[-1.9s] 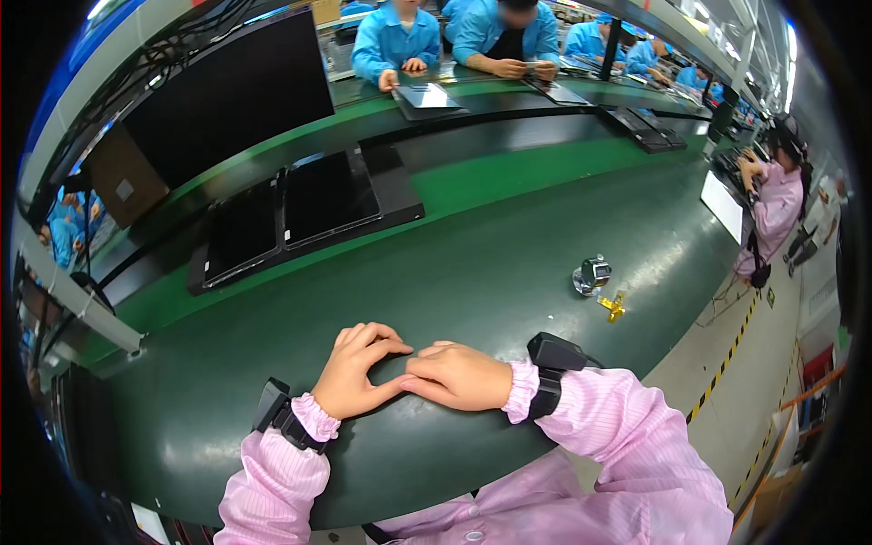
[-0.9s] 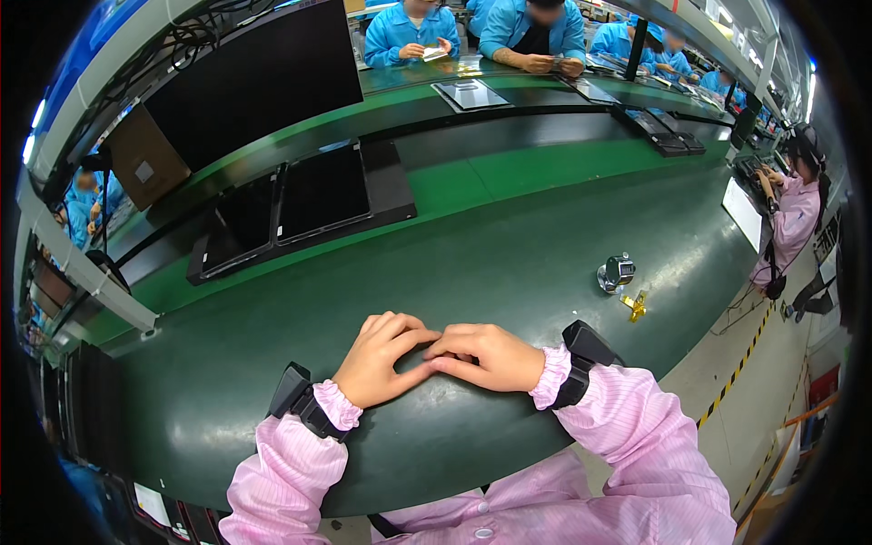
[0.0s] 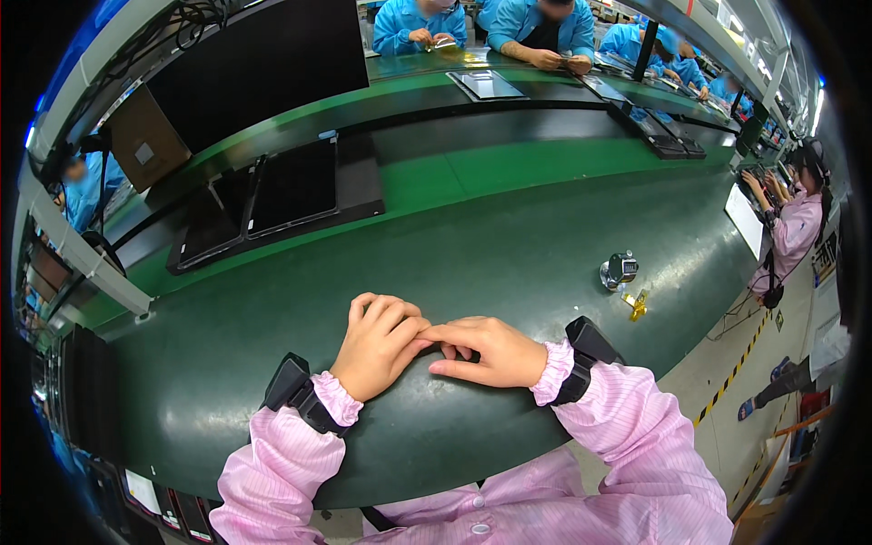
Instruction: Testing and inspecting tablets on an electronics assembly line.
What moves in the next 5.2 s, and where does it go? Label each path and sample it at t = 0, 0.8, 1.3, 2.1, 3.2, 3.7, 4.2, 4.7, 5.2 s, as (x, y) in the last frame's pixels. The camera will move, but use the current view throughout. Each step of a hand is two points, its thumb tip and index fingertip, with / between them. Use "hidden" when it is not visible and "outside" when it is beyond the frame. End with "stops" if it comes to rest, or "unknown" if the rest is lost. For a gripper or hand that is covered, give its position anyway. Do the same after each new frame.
black tray holding two tablets: (643, 127) (643, 127) (643, 127) (643, 127) (643, 127) (643, 127) (643, 127) (646, 122) (619, 118)
left hand: (424, 343)/(425, 329) (461, 329)/(452, 319) (470, 317)/(463, 295) (512, 319)/(500, 300) (514, 284)/(514, 260) (586, 211)/(582, 176) (635, 152)/(633, 138) (626, 149)/(629, 130) (606, 117)/(580, 122)
right hand: (433, 372)/(420, 338) (469, 359)/(453, 326) (485, 357)/(468, 319) (529, 348)/(510, 313) (635, 303)/(627, 278) (678, 208)/(681, 207) (679, 202)/(679, 204) stops

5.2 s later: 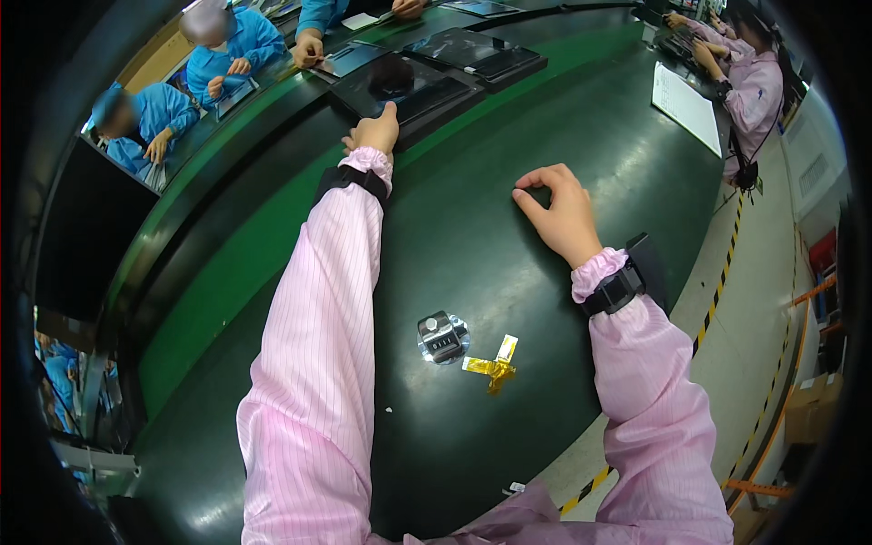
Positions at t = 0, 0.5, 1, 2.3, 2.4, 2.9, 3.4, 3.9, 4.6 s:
black tray holding two tablets: (406, 93) (419, 96) (407, 107) (242, 387) (241, 419) (286, 469) stops
test card with yellow tape tab: (504, 361) (504, 361) (504, 361) (504, 361) (504, 361) (540, 294) (541, 355) outside (429, 536)
left hand: (389, 101)/(368, 122) (399, 99)/(388, 110) (384, 118)/(378, 131) (192, 460)/(189, 436) (201, 493)/(192, 469) (218, 533)/(196, 514) (406, 526)/(369, 495) (406, 515)/(383, 493) (416, 530)/(385, 499)
right hand: (522, 193)/(526, 189) (519, 158)/(531, 139) (488, 105)/(495, 79) (546, 351)/(556, 341) (531, 335)/(553, 332) (542, 281)/(551, 278) (545, 348)/(554, 319) (440, 541)/(446, 508) (442, 510)/(458, 477)

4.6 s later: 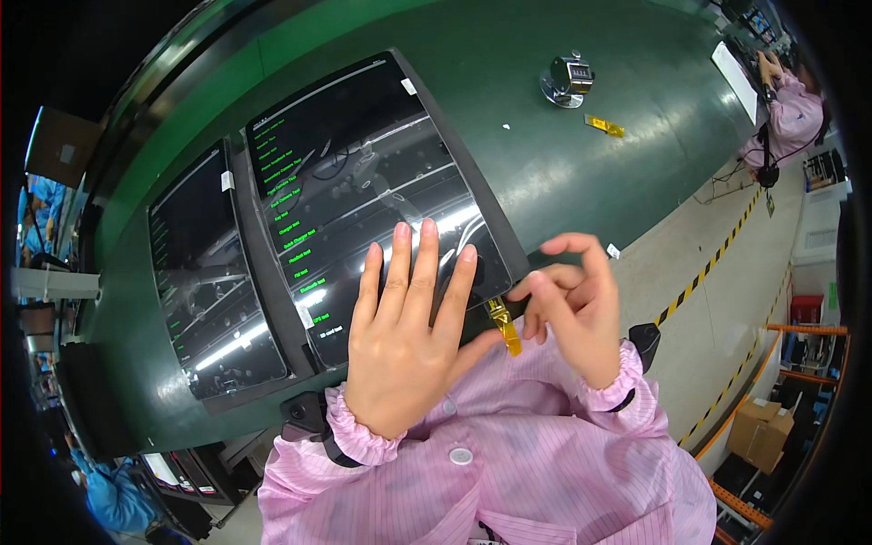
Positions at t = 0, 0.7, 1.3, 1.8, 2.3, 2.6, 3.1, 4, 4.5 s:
test card with yellow tape tab: (504, 324) (497, 298) (505, 263) stops
test card with yellow tape tab: (605, 125) (605, 125) (605, 125) (605, 125) (480, 331) (372, 425) (359, 428) (362, 407) (331, 406)
left hand: (473, 329)/(471, 249) (469, 314)/(467, 251) (464, 311)/(467, 254) (482, 279)/(477, 209) (312, 371)/(284, 318) (343, 393)/(313, 341) (350, 391)/(320, 343) (372, 400)/(336, 349) (357, 378)/(334, 339)
right hand: (524, 286)/(545, 245) (524, 296)/(527, 253) (511, 304)/(508, 261) (598, 140)/(605, 123) (490, 328)/(506, 313) (386, 414)/(398, 407) (376, 408)/(382, 408) (393, 376)/(388, 375) (386, 384)/(355, 338)

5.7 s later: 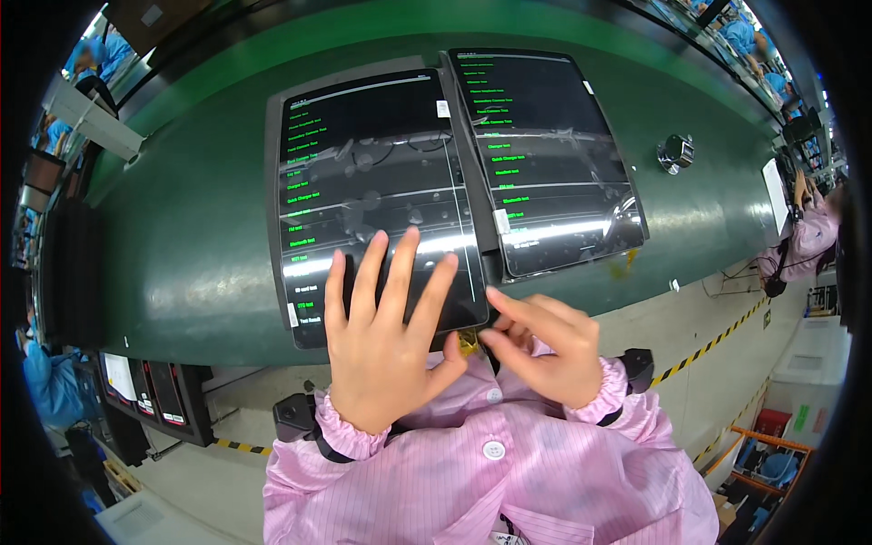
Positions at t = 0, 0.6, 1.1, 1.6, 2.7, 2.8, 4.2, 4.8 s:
black tray holding two tablets: (461, 184) (461, 184) (461, 184) (463, 167) stops
test card with yellow tape tab: (467, 341) (467, 341) (467, 341) (467, 341) (488, 278) (487, 279) (645, 199) hidden
left hand: (439, 336)/(451, 260) (283, 340)/(282, 287) (346, 340)/(258, 250) (358, 305)/(254, 216) (524, 330)/(473, 216) (526, 328)/(467, 211) (582, 329)/(618, 262) (322, 96)/(339, 59)
right hand: (503, 332)/(499, 284) (602, 275)/(615, 255) (650, 251)/(672, 223) (653, 236)/(663, 185) (486, 286)/(517, 261) (484, 296)/(515, 269) (679, 196)/(683, 196) (558, 80)/(543, 45)

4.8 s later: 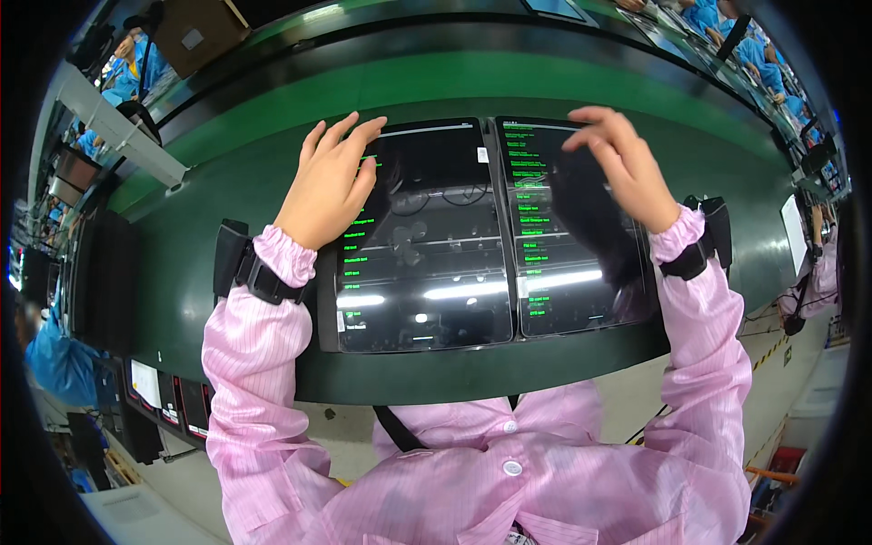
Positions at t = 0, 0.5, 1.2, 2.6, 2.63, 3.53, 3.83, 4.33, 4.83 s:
left hand: (364, 160)/(379, 124) (368, 159)/(386, 127) (371, 324)/(422, 298) (368, 329)/(399, 284) (370, 326)/(399, 282) (364, 269)/(392, 213) (360, 257)/(383, 201) (355, 271)/(387, 214) (392, 268)/(437, 215)
right hand: (582, 148)/(569, 112) (608, 129)/(598, 109) (658, 241)/(656, 213) (651, 250)/(639, 244) (657, 244)/(644, 239) (666, 266)/(659, 261) (631, 234)/(624, 211) (652, 219)/(647, 209) (666, 229)/(663, 223)

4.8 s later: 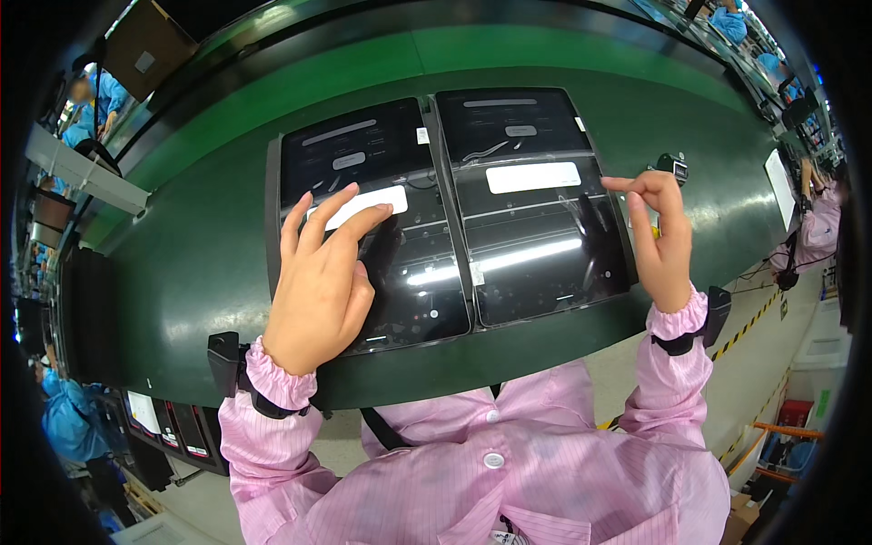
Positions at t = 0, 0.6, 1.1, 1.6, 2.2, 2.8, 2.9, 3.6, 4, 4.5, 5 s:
black tray holding two tablets: (447, 218) (447, 218) (447, 218) (442, 216) (429, 61) outside stops
test card with yellow tape tab: (655, 233) (655, 233) (655, 233) (655, 233) (635, 230) (641, 237) (647, 225) (657, 244) stops
test card with yellow tape tab: hidden (648, 227) (648, 227) (648, 227) (629, 228) (634, 232) (643, 221) (649, 227) stops
left hand: (341, 267)/(378, 208) (308, 263)/(295, 194) (376, 354)/(274, 252) (498, 362)/(533, 300) (465, 133)/(479, 86) (500, 208)/(526, 153) (491, 262)/(517, 205) (455, 214)/(477, 171) (466, 220)/(488, 175) (458, 195)/(480, 148) (459, 202)/(479, 137)
right hand: (634, 195)/(629, 189) (663, 185)/(684, 154) (630, 219)/(673, 157) (584, 306)/(625, 205) (637, 251)/(638, 224) (637, 244)/(641, 226) (648, 234)/(652, 218) (408, 239)/(447, 222) (415, 234)/(456, 233) (438, 193)/(449, 223) (452, 181)/(469, 225)

